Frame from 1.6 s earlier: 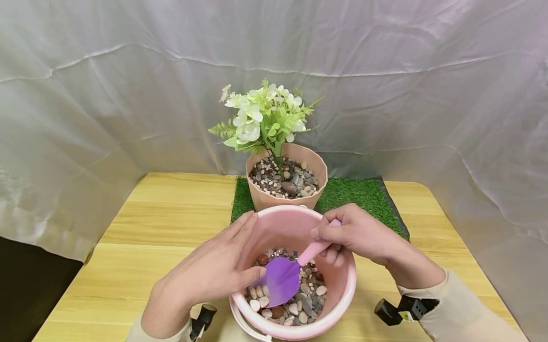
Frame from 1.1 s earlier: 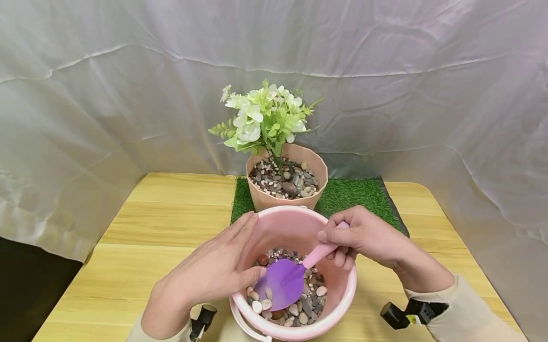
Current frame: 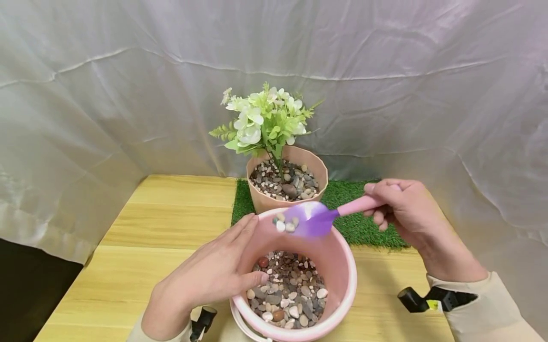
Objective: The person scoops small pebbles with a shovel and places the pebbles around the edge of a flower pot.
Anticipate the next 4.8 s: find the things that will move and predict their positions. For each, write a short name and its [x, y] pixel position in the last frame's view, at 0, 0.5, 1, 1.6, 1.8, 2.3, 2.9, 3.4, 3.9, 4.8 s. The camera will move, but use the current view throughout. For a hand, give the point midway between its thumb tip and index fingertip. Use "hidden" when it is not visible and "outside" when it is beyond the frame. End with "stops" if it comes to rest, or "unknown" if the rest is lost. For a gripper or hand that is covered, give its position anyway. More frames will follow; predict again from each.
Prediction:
purple shovel with pink handle: [329, 217] [342, 174] [335, 175] [343, 170] [344, 169] [332, 198] [302, 256] [296, 261] [296, 262] [285, 272]
scoop of white and tan pebbles: [285, 224] [302, 176] [305, 180] hidden hidden hidden hidden hidden hidden hidden
right hand: [364, 193] [375, 160] [363, 164] [371, 160] [372, 160] [371, 177] [315, 234] [306, 242] [304, 241] [296, 248]

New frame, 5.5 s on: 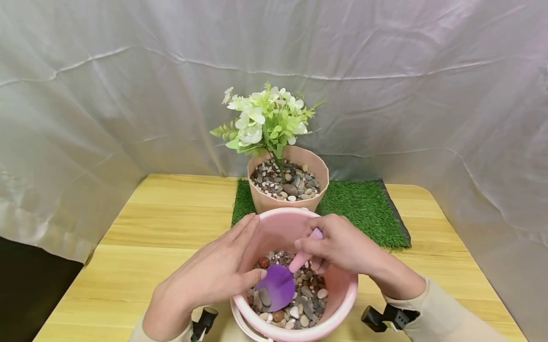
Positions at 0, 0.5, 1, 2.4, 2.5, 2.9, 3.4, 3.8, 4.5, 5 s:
purple shovel with pink handle: [286, 275] [292, 264] [308, 244] [335, 169] [336, 169] [347, 167] [354, 167] [348, 174] [322, 222] [322, 250]
scoop of gray pebbles: [262, 297] [262, 287] [271, 258] [300, 171] [301, 171] [309, 171] hidden hidden hidden hidden
right hand: [299, 248] [315, 234] [338, 219] [361, 156] [362, 157] [376, 157] [384, 157] [382, 164] [348, 203] [330, 231]

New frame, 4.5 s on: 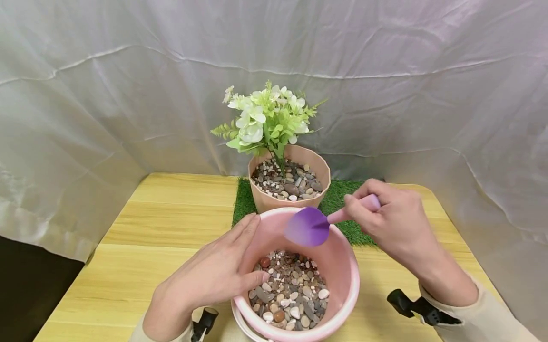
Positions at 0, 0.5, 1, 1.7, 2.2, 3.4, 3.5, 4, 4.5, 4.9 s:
purple shovel with pink handle: [324, 223] [323, 251] [323, 266] [315, 274] [312, 278] [313, 283] [311, 285] [299, 284] [292, 280] [292, 283]
right hand: [349, 204] [331, 232] [325, 247] [319, 253] [316, 252] [313, 256] [312, 255] [307, 256] [302, 246] [305, 255]

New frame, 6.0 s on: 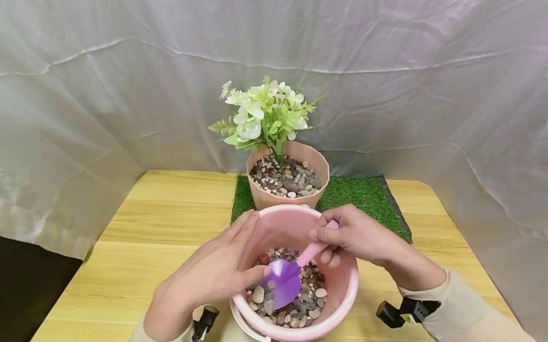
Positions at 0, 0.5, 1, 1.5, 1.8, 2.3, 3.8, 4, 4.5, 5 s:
purple shovel with pink handle: [295, 269] [295, 256] [306, 246] [321, 229] [337, 191] [338, 171] [347, 164] [344, 173] [320, 227] [305, 246]
scoop of gray and beige pebbles: [264, 295] [262, 282] [269, 260] [280, 240] [296, 191] [305, 176] hidden hidden hidden hidden
right hand: [312, 238] [323, 230] [337, 221] [357, 204] [375, 171] [369, 160] [380, 156] [386, 161] [347, 206] [317, 229]

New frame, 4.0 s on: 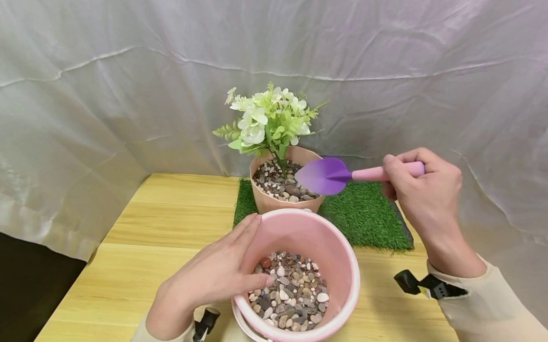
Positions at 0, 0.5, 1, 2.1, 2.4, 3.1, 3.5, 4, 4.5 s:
purple shovel with pink handle: [346, 177] [322, 230] [307, 249] [302, 257] [301, 252] [286, 261] [286, 262] [282, 267] [284, 271]
right hand: [387, 165] [348, 210] [319, 233] [313, 235] [310, 235] [296, 243] [296, 246] [295, 249] [297, 252]

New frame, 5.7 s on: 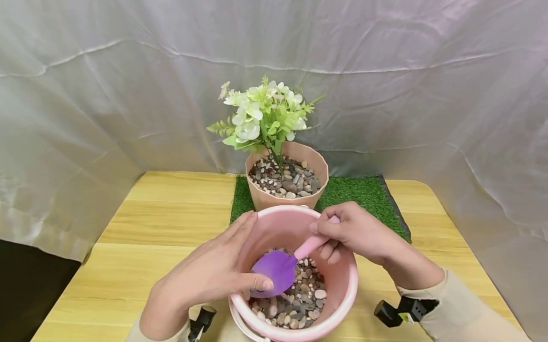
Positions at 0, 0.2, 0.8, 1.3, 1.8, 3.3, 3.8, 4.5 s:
purple shovel with pink handle: [289, 263] [289, 253] [295, 242] [314, 235] [340, 185] [341, 157] [344, 164] [347, 180]
scoop of white and dark pebbles: hidden [252, 269] [258, 253] [275, 241] [301, 184] [305, 165] stops
right hand: [314, 233] [318, 228] [328, 221] [349, 213] [378, 169] [371, 133] [374, 147] [389, 163]

